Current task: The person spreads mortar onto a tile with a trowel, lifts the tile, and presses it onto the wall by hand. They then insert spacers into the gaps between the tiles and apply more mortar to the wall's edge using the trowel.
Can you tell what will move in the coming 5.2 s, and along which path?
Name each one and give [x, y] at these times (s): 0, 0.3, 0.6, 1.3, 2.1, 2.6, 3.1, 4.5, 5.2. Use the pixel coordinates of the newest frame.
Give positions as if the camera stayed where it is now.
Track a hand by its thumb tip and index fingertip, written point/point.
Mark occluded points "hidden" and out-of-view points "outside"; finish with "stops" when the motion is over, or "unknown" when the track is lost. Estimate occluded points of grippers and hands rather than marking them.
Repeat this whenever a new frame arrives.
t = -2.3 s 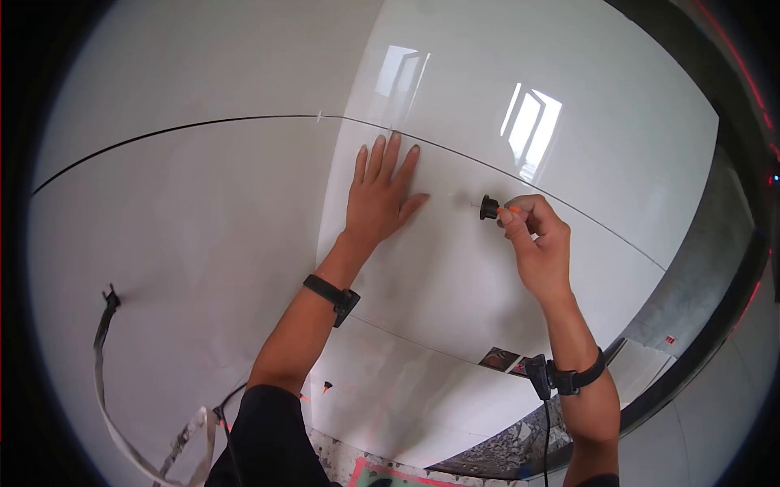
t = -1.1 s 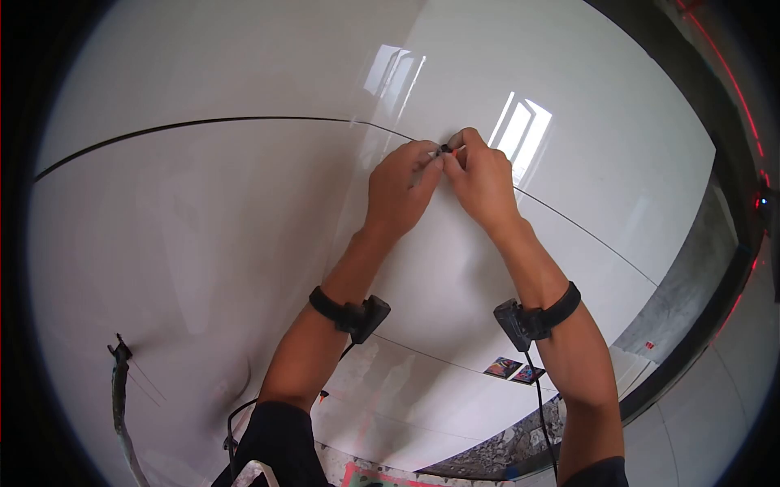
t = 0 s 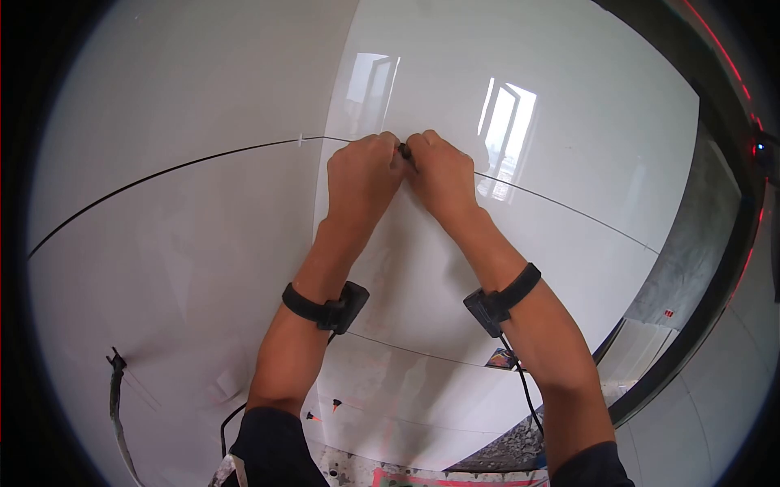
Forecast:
left hand: [393, 159]/[388, 152] [389, 155]/[388, 151] [391, 151]/[390, 151] [394, 153]/[394, 150] [390, 155]/[389, 155] [390, 156]/[385, 157] [388, 153]/[380, 158] [383, 159]/[376, 175] [379, 180]/[347, 139]
right hand: [411, 162]/[414, 156] [405, 155]/[410, 147] [409, 172]/[411, 161] [397, 159]/[403, 150] [398, 155]/[398, 142] [402, 155]/[410, 150] [403, 157]/[387, 149] [398, 152]/[381, 139] [452, 291]/[467, 258]

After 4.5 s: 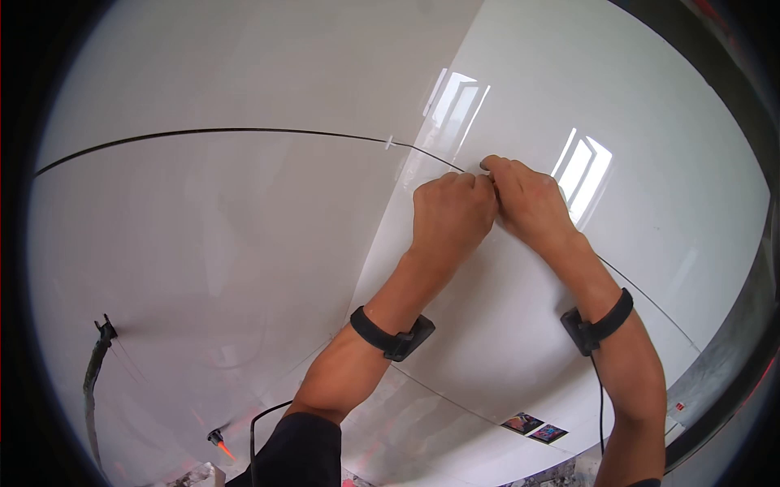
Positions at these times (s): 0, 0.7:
left hand: [483, 189]/[472, 206] [467, 210]/[446, 155]
right hand: [499, 186]/[488, 167] [510, 349]/[538, 320]

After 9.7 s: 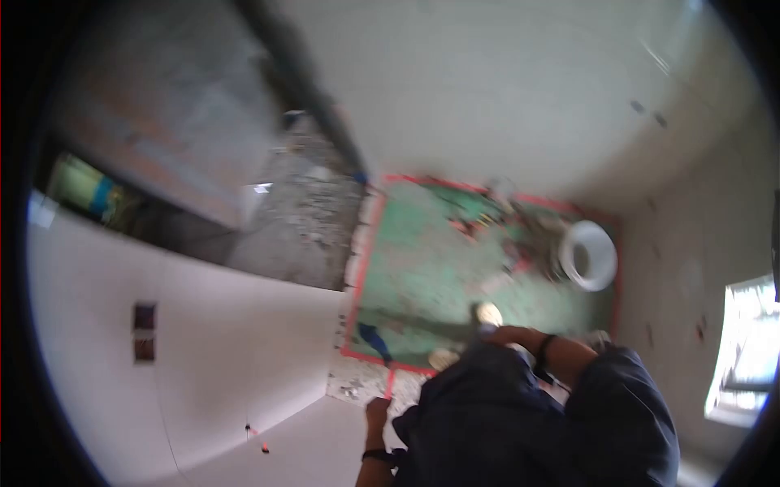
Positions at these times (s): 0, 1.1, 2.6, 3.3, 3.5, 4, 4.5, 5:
mortar-covered trowel: hidden [580, 373] hidden [92, 207] [80, 208] [85, 214] [78, 210] [55, 201]
left hand: [389, 403]/[389, 405] [482, 325]/[472, 327] unknown
right hand: [484, 339]/[492, 341] [573, 376]/[570, 383] unknown

